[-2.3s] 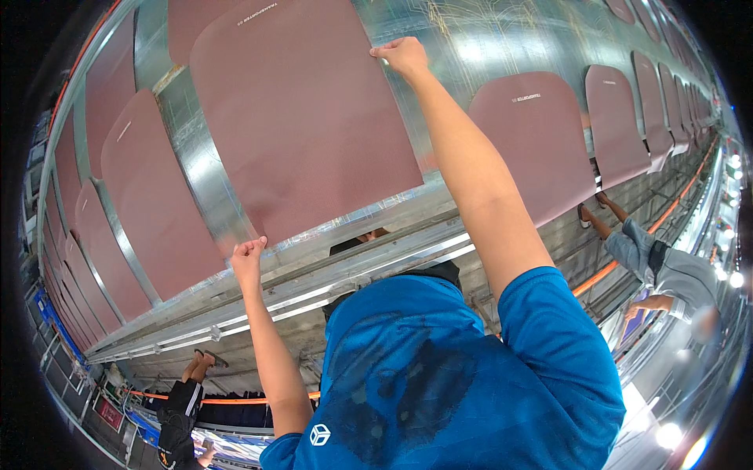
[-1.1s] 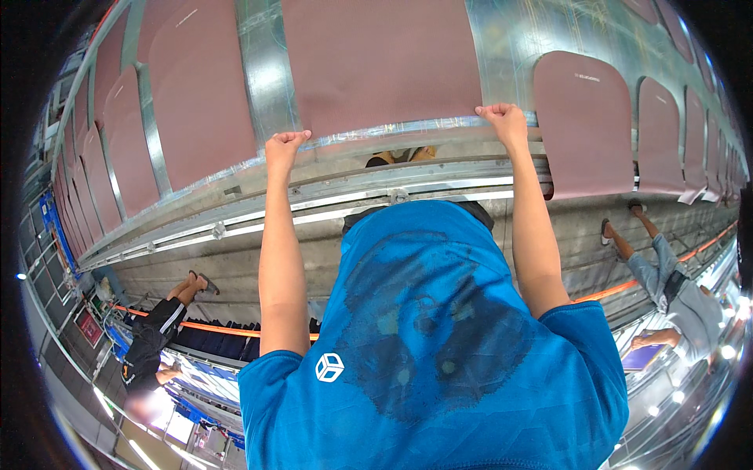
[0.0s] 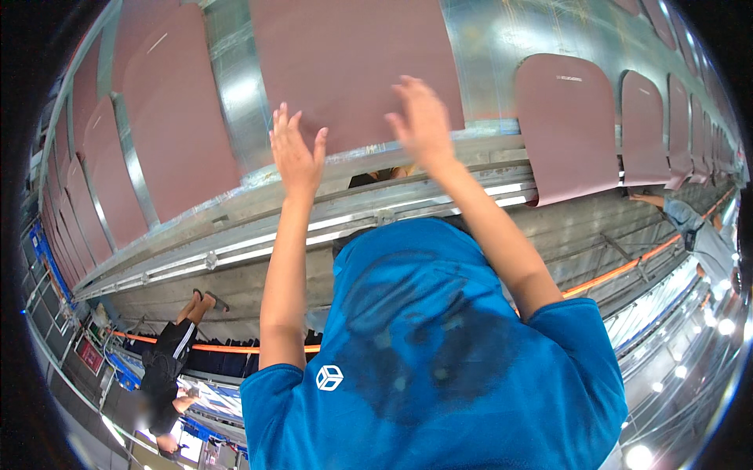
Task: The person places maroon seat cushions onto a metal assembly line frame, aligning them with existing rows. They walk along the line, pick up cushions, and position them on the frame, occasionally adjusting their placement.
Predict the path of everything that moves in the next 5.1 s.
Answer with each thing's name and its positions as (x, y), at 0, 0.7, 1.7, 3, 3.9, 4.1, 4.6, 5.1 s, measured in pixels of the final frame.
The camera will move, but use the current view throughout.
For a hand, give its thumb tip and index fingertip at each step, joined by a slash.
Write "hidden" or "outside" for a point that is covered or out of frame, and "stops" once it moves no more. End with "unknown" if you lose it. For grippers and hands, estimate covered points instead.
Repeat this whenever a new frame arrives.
left hand: (324, 129)/(299, 112) (293, 29)/(277, 8) (318, 139)/(302, 114) (434, 378)/(445, 367) (434, 376)/(445, 363) (403, 357)/(405, 347) (312, 279)/(312, 273) (340, 328)/(341, 322)
right hand: (393, 118)/(402, 87) (403, 0)/outside (411, 294)/(417, 288) (392, 388)/(395, 389) (396, 383)/(399, 385) (399, 384)/(403, 387) (321, 361)/(326, 355) (258, 316)/(258, 310)

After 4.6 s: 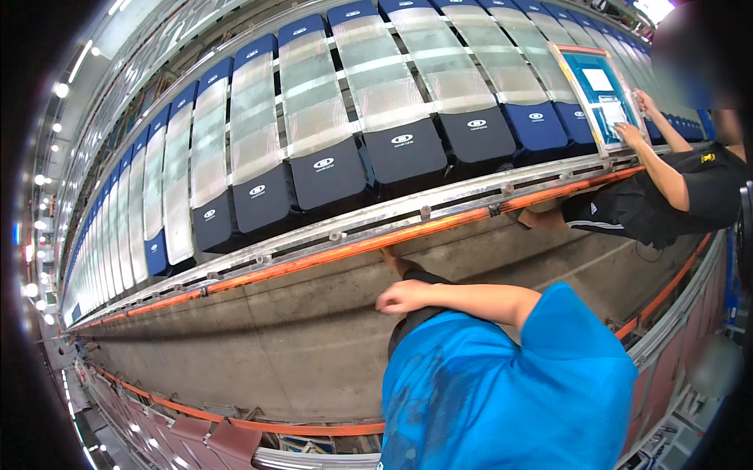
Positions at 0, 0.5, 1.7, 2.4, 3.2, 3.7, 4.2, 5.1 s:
left hand: (395, 372)/(396, 372) (365, 324)/(366, 322) (473, 302)/(472, 298) (527, 328)/(524, 326) (542, 313)/(539, 313) (574, 258)/(569, 258) (577, 260)/(572, 262) (557, 137)/(555, 130)
right hand: (385, 313)/(381, 309) (491, 291)/(490, 292) (541, 260)/(539, 260) (583, 273)/(582, 277) (620, 200)/(623, 199) (613, 130)/(614, 127) (588, 98)/(588, 92) (525, 51)/(528, 42)

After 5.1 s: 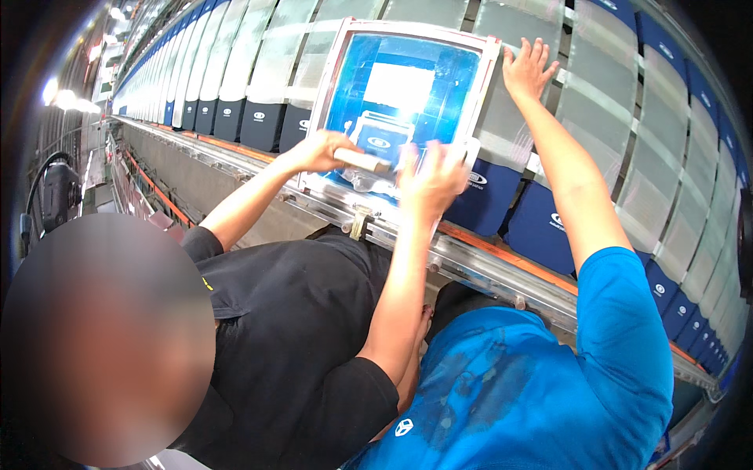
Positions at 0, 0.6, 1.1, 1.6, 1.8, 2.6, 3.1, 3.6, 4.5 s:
left hand: (447, 188)/(451, 177) (420, 149)/(433, 135) (404, 230)/(402, 227) (409, 222)/(405, 224) (408, 222)/(403, 225) (408, 222)/(403, 226) (413, 220)/(408, 224) stops
right hand: (506, 49)/(526, 38) (490, 51)/(509, 35) (486, 45)/(508, 32) unknown

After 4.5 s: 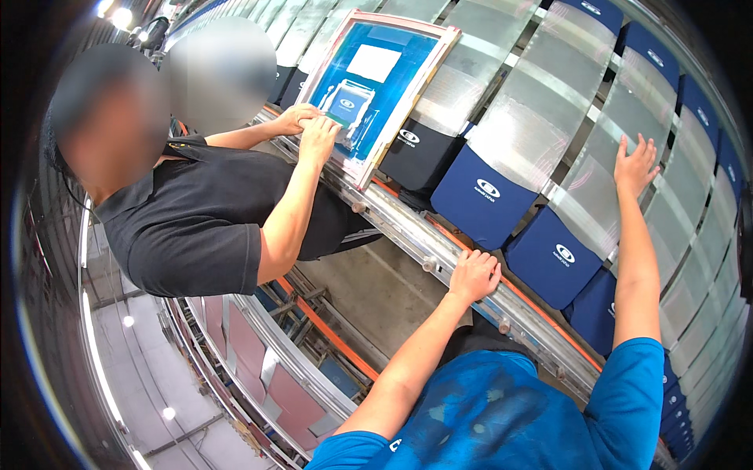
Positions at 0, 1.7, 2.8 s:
left hand: (498, 265)/(490, 269) (364, 173)/(362, 172) (359, 170)/(361, 171)
right hand: (623, 138)/(642, 135) (640, 153)/(657, 148) (657, 171)/(663, 158)

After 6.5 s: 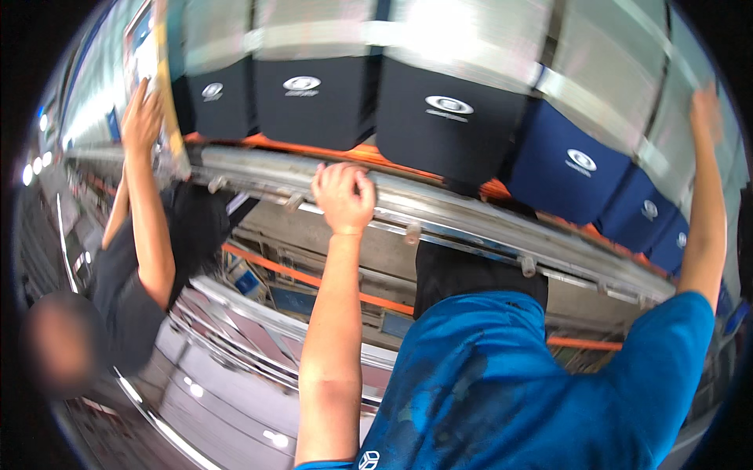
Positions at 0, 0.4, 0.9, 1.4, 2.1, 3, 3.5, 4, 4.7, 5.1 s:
left hand: (359, 174)/(363, 172) (366, 170)/(364, 170) (383, 167)/(379, 169) (364, 220)/(357, 203) (327, 283)/(320, 296) (234, 308)/(235, 310) (226, 286)/(232, 296) (268, 309)/(285, 319) (234, 296)/(240, 295) (193, 283)/(197, 282)

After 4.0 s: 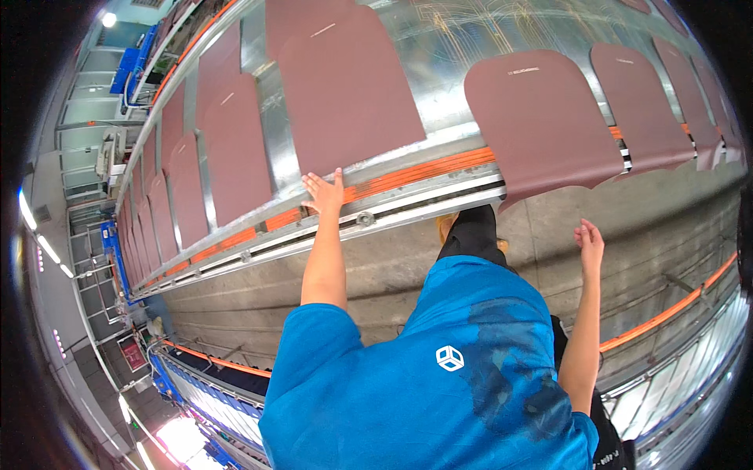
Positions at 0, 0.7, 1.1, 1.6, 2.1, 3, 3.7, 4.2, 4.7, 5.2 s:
maroon fabric seat panel: (541, 121) (541, 121) (547, 122) (551, 109) (585, 91) outside (491, 41) (502, 44) (508, 46) (494, 43)
left hand: (337, 170)/(306, 174) (409, 159)/(397, 169) (509, 185)/(502, 179) (545, 172)/(536, 157) (558, 115)/(545, 104) outside (446, 104)/(439, 111) (442, 123)/(434, 129) (443, 125)/(436, 131) (450, 130)/(445, 134)
right hand: (582, 228)/(580, 222) (597, 212)/(612, 199) (597, 203)/(604, 194) (596, 194)/(596, 184) (617, 177)/(609, 169) outside (569, 94)/(573, 95) (572, 104)/(574, 106) (571, 107)/(575, 107) (577, 109)/(581, 111)

